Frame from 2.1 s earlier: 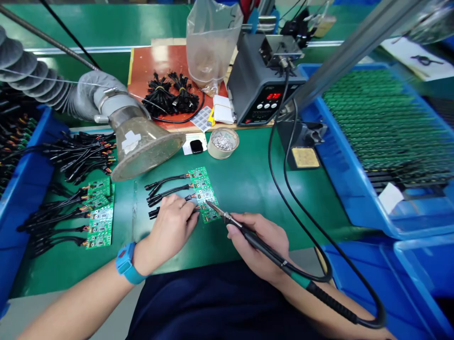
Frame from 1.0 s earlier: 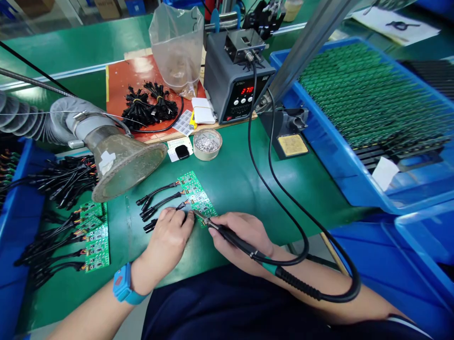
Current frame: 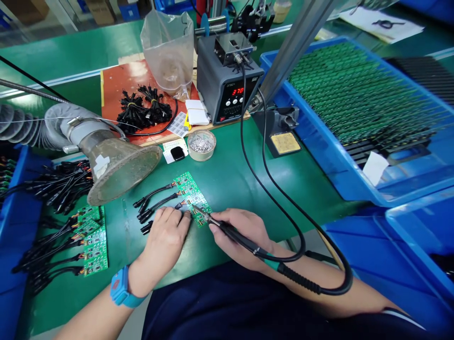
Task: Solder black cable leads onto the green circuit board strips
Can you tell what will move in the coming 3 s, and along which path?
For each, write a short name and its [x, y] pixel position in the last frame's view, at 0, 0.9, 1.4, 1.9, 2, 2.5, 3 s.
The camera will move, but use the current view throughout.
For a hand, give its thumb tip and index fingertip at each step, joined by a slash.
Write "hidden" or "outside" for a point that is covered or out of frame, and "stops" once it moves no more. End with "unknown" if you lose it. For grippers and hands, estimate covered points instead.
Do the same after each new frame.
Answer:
black and green soldering iron: [252, 247] [248, 239] [245, 239] [253, 238] [250, 238] [244, 238] [254, 236]
black two-plug cable lead: [182, 216] [146, 227] stops

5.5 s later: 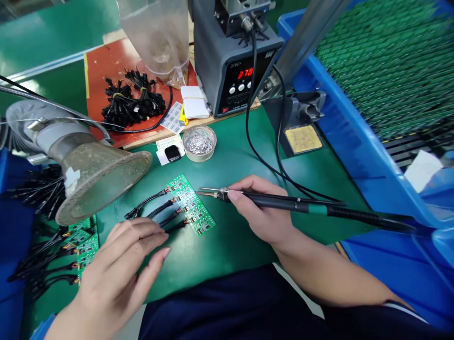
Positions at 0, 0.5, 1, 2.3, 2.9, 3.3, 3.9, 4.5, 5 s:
black and green soldering iron: [284, 202] [319, 196] [329, 203] [252, 215] [253, 215] [287, 202] [274, 210] [255, 217] [249, 218]
thin silver solder wire: hidden hidden hidden [47, 226] [33, 228] outside hidden hidden hidden
left hand: [156, 252]/[168, 248] [158, 141]/[158, 143] [154, 157]/[154, 155] [180, 220]/[179, 228] [180, 225]/[178, 231] unknown
right hand: [231, 192]/[231, 196] [263, 170]/[258, 175] [271, 174]/[266, 178] [209, 213]/[214, 222] [210, 212]/[214, 221] [235, 188]/[236, 198] [224, 201]/[225, 209] [211, 213]/[214, 222] [207, 216]/[209, 225]

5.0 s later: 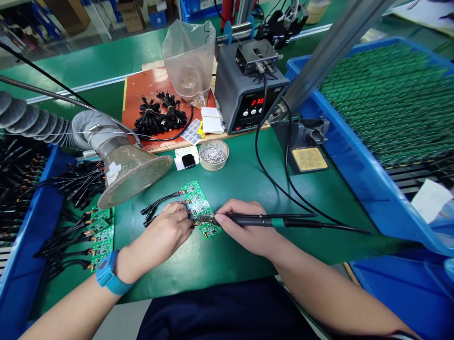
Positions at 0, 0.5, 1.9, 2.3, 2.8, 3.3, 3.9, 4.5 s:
black and green soldering iron: [255, 220] [269, 218] [273, 210] [267, 216] [268, 214] [274, 220] [222, 218] [213, 224]
left hand: [196, 228]/[194, 232] [197, 227]/[197, 229] [190, 225]/[196, 221] [68, 218]/[74, 215] [98, 190]/[92, 192] unknown
right hand: [217, 215]/[219, 224] [226, 209]/[226, 217] [243, 191]/[235, 188] [230, 197]/[232, 189] [232, 194]/[234, 184] [236, 200]/[232, 177] [202, 205]/[190, 195] [192, 220]/[184, 217]

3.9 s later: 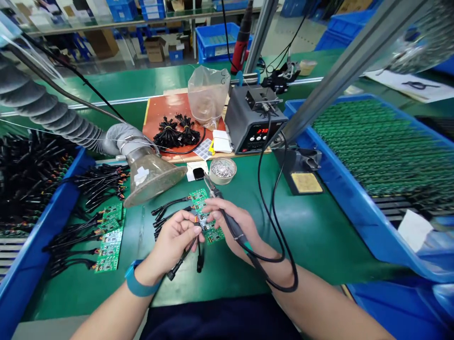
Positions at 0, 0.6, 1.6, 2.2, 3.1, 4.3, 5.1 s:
black and green soldering iron: [233, 225] [223, 230] [216, 236] [223, 225] [222, 227] [288, 301] [267, 307]
black two-plug cable lead: [190, 246] [192, 254] [203, 255] [204, 254] [199, 251] [202, 243] [200, 246]
left hand: [204, 225]/[196, 224] [208, 233]/[196, 233] [203, 233]/[193, 241] [206, 231]/[199, 220] [201, 225]/[191, 218] [203, 246]/[203, 249] [201, 244]/[201, 251]
right hand: [214, 212]/[204, 202] [203, 225]/[197, 221] [200, 231]/[191, 225] [203, 223]/[200, 214] [201, 221]/[199, 214] [248, 275]/[240, 262] [232, 274]/[225, 263]

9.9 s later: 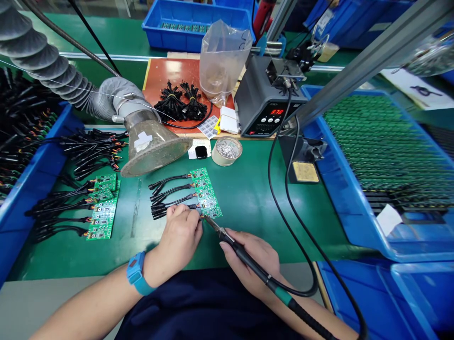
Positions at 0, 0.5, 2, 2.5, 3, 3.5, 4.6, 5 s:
black and green soldering iron: [257, 268] [255, 272] [265, 267] [269, 267] [268, 267] [260, 263] [267, 263] [265, 251]
black two-plug cable lead: [199, 220] [199, 220] [162, 219] stops
right hand: [227, 242]/[224, 233] [226, 242]/[223, 233] [234, 238]/[231, 233] [236, 238]/[232, 230] [236, 240]/[230, 229] [230, 238]/[224, 229] [236, 237]/[230, 228] [234, 230]/[227, 224]

